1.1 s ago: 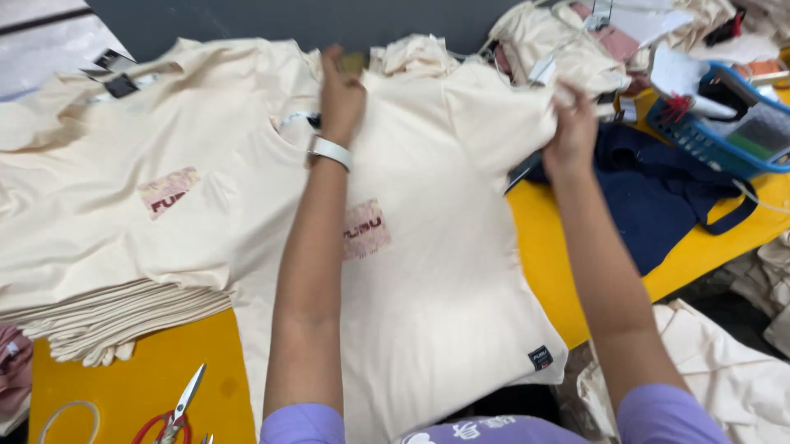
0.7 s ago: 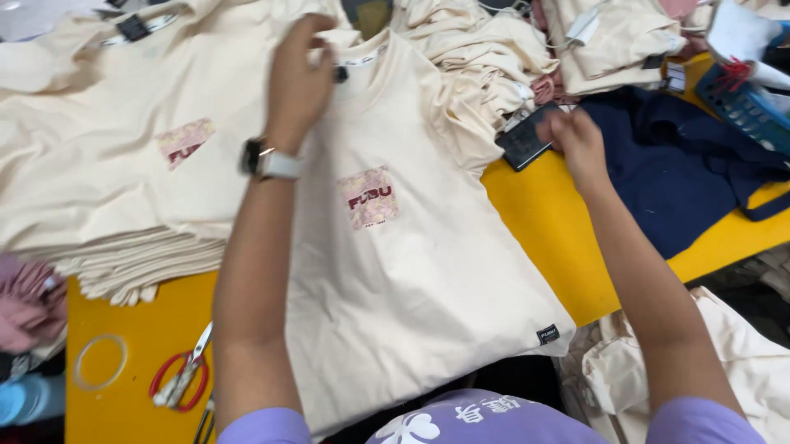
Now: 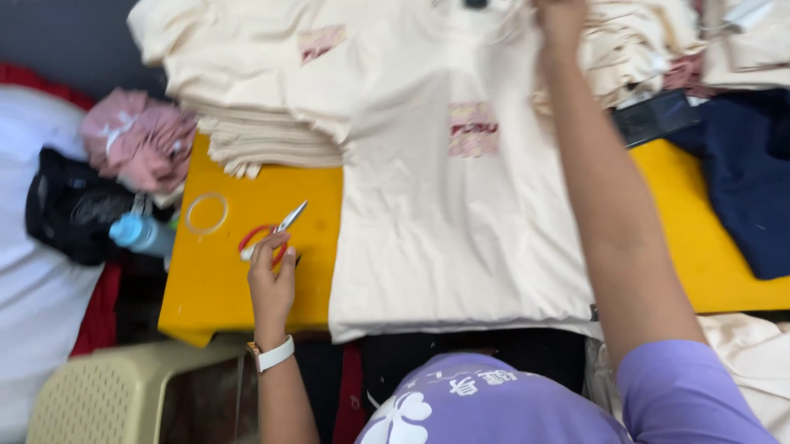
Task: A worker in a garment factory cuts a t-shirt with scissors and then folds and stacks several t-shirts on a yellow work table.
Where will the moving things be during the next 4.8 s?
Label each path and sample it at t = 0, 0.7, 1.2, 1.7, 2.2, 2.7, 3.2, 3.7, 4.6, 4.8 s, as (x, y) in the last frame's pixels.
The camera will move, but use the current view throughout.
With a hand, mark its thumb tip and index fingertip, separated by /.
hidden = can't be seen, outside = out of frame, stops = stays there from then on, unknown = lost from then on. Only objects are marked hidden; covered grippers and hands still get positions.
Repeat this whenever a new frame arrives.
cream FUBU t-shirt: (463, 173) (458, 229) (471, 192) (485, 154) (469, 165) (476, 159) (480, 167) (475, 180) (482, 173) (484, 176)
left hand: (290, 250)/(290, 238) (317, 334)/(311, 341) unknown
right hand: (516, 26)/(508, 18) (633, 317)/(650, 325) unknown

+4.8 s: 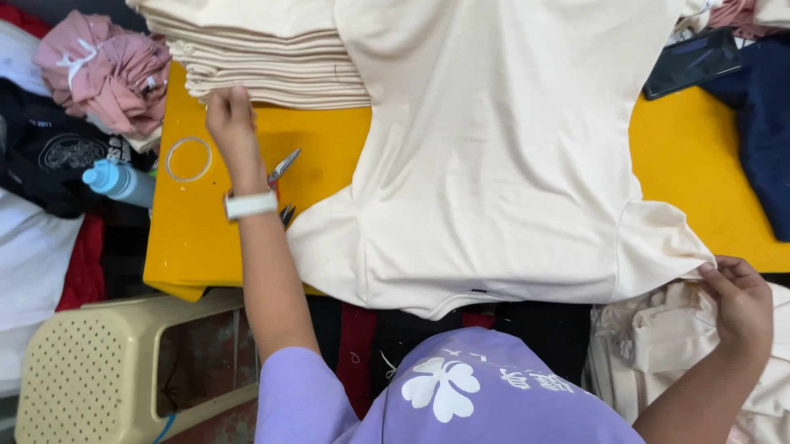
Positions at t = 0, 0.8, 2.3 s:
cream FUBU t-shirt: (500, 136) (494, 112) (498, 164)
black thread snips: (286, 216) (272, 222) (227, 177)
left hand: (238, 87)/(240, 107) (272, 232)/(267, 230) (294, 246)/(275, 247)
right hand: (704, 266)/(714, 263) (347, 12)/(343, 19) (718, 281)/(748, 268)

